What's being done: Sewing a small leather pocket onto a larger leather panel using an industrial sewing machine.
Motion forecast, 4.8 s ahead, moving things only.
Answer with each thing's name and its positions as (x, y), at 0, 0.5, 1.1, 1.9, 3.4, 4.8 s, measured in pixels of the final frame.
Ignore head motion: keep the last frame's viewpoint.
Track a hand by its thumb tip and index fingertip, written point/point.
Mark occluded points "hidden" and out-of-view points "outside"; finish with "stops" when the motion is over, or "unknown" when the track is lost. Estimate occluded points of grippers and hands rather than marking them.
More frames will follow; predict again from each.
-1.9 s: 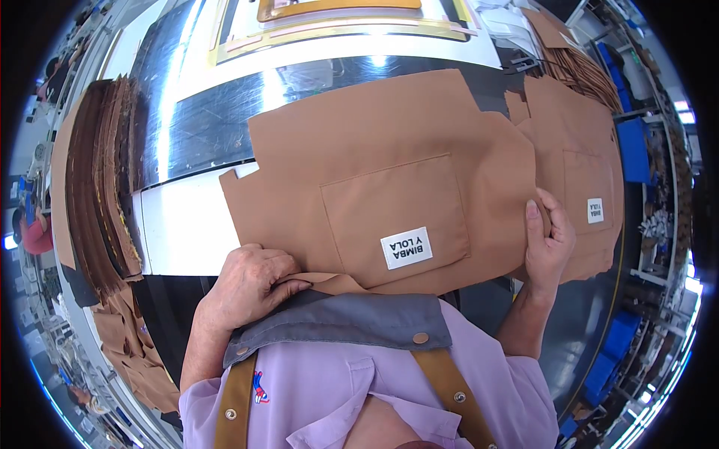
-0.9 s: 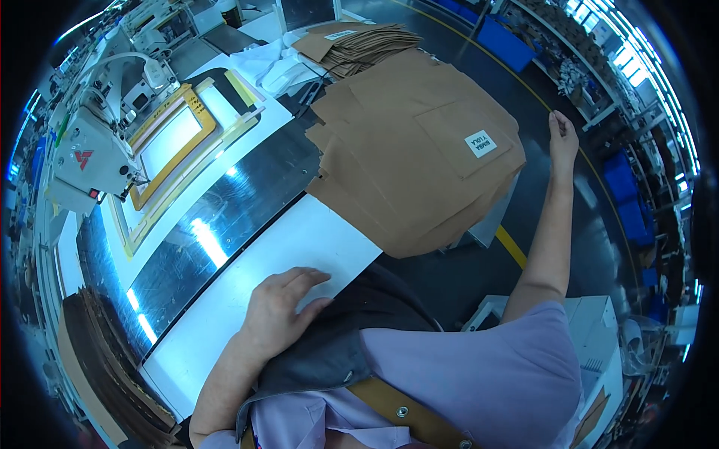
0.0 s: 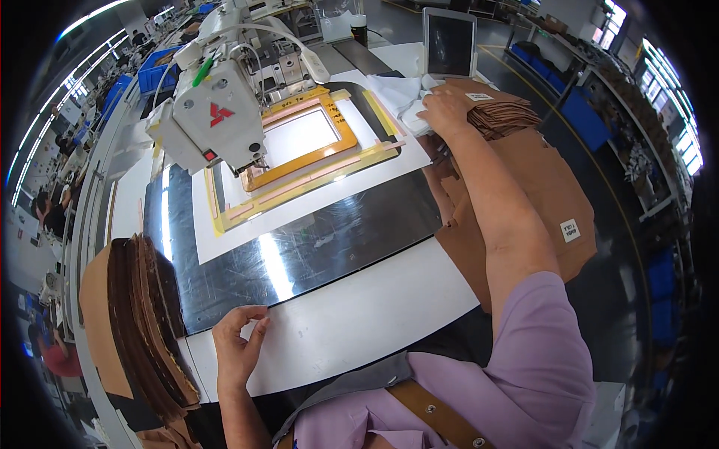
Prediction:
white backing strip: hidden (419, 118) (335, 176) (309, 214) (298, 188) (304, 174)
left hand: (267, 321)/(263, 311) (290, 291)/(289, 281) (306, 204)/(299, 195) (298, 216)/(292, 204) (269, 209)/(264, 196) (314, 207)/(281, 180)
right hand: (419, 114)/(426, 109) (427, 112)/(427, 110) (339, 181)/(341, 182) (319, 218)/(315, 203) (335, 224)/(329, 189) (327, 206)/(328, 164)

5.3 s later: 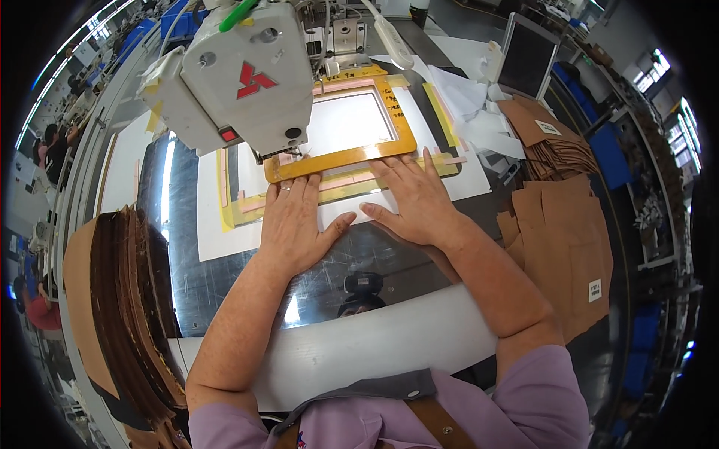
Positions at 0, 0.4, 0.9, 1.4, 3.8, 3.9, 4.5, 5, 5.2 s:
plain brown leather panel: (83, 303) (83, 303) (83, 303) (83, 303) (314, 331) (307, 320) (360, 290) (362, 296) (366, 273)
left hand: (353, 214)/(311, 172) (352, 212)/(310, 171) (350, 208)/(308, 169) (343, 199)/(301, 163) (328, 440)/(325, 442) (314, 439)/(309, 444) (256, 277)/(236, 246) (289, 247)/(281, 236) (267, 210)/(262, 221)
right hand: (364, 207)/(378, 159) (370, 198)/(389, 158) (368, 195)/(392, 154) (369, 179)/(400, 146) (282, 303)/(283, 282) (279, 289)/(282, 271) (456, 208)/(469, 193) (428, 244)/(439, 230) (431, 199)/(438, 194)

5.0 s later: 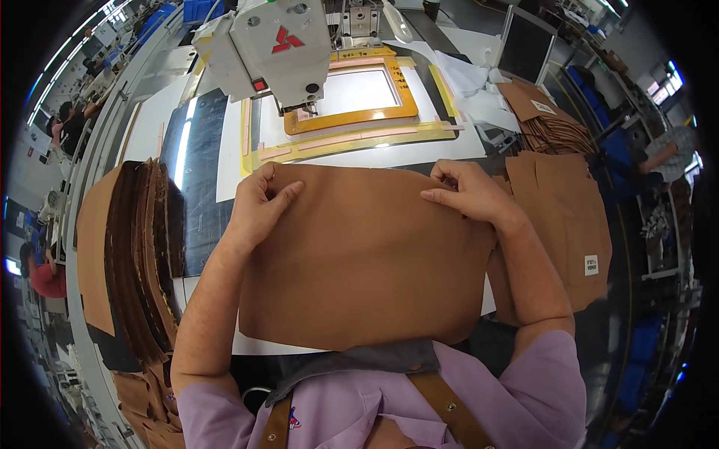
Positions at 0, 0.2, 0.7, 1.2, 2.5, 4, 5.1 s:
plain brown leather panel: (365, 253) (371, 231) (366, 183) (354, 114) (349, 109) (345, 115) (341, 114)
left hand: (301, 192)/(295, 183) (284, 162)/(278, 172) (276, 123)/(270, 128) (280, 87)/(273, 80) (300, 153)/(272, 124) (256, 120)/(259, 108) (283, 182)/(265, 144)
right hand: (427, 198)/(438, 187) (432, 160)/(438, 157) (417, 103)/(421, 100) (398, 38)/(398, 33) unknown

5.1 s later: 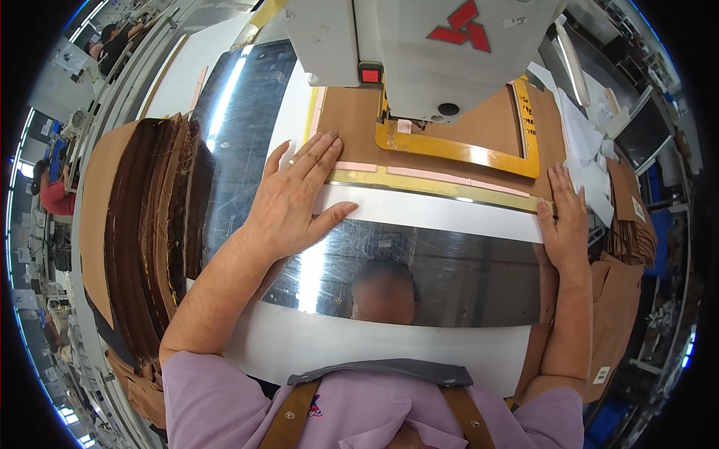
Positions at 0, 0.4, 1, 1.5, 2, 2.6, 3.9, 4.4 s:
plain brown leather panel: (444, 129) (466, 119) (475, 122) stops
left hand: (351, 201)/(338, 140) (332, 188)/(333, 152) (337, 178)/(340, 134) (338, 187)/(338, 142) (332, 183)/(326, 141) (338, 176)/(329, 136) (315, 167)/(313, 154) (308, 165)/(308, 153)
right hand: (541, 202)/(553, 169) (529, 200)/(545, 168) (531, 189)/(552, 160) (536, 213)/(552, 182) (534, 212)/(552, 181) (541, 212)/(560, 183) (574, 192)/(583, 177) (604, 205)/(615, 187)

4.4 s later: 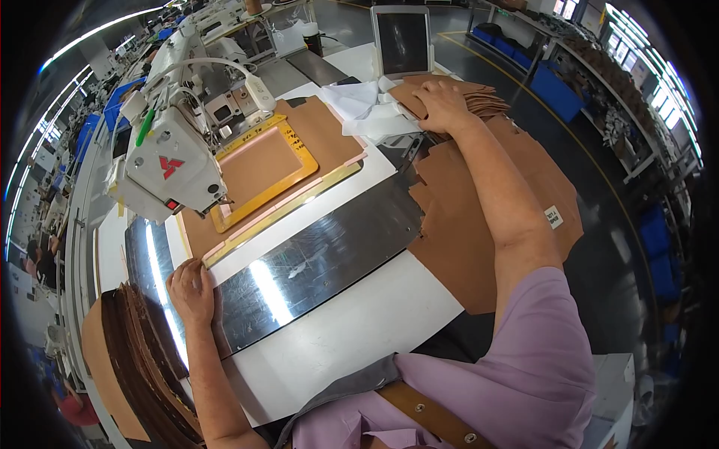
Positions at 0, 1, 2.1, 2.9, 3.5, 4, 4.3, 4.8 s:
small brown pocket with label: (421, 95) (305, 252) (276, 178) (264, 171) (265, 169) (261, 169) (257, 169) (257, 177)
left hand: (201, 269)/(197, 262) (241, 265)/(229, 249) (202, 171)/(210, 176) (212, 169)/(212, 173) (218, 173)/(214, 173) (224, 182)/(221, 174) (222, 192)/(221, 176) (228, 207)/(223, 184)
right hand: (421, 119)/(418, 98) (313, 239)/(309, 218) (277, 133)/(282, 137) (280, 133)/(284, 132) (284, 134)/(287, 131) (267, 149)/(274, 139) (256, 173)/(268, 150) (233, 189)/(230, 170)

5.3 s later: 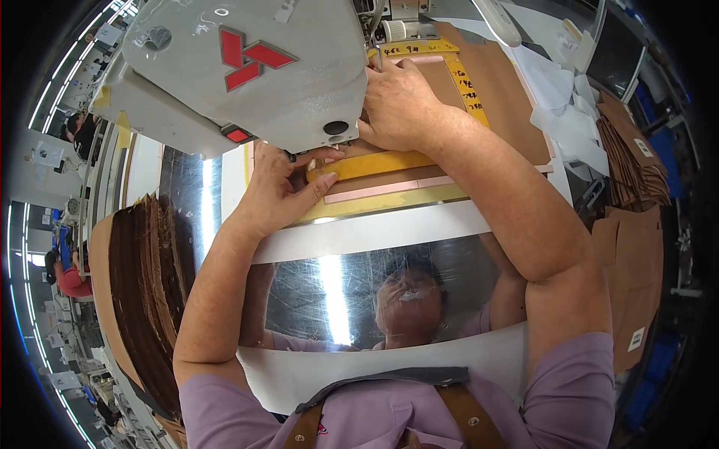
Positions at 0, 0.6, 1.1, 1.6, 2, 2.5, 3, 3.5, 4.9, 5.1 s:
small brown pocket with label: (399, 112) (396, 114) (388, 109) (400, 106) (405, 107) (407, 100) (409, 102) (407, 131) (396, 188) (414, 182)
left hand: (332, 186)/(332, 155) (330, 187)/(332, 160) (346, 191)/(338, 153) (403, 204)/(368, 149) (404, 203)/(362, 149) (406, 192)/(363, 143) (402, 198)/(364, 149) (405, 246)/(376, 182) (385, 215)/(369, 167) (394, 212)/(374, 160)
right hand: (345, 117)/(349, 85) (346, 120)/(344, 89) (355, 135)/(351, 88) (362, 135)/(352, 86) (367, 136)/(359, 88) (365, 130)/(355, 83) (364, 131)/(355, 85) (371, 137)/(360, 105) (396, 199)/(391, 153) (429, 189)/(439, 141)

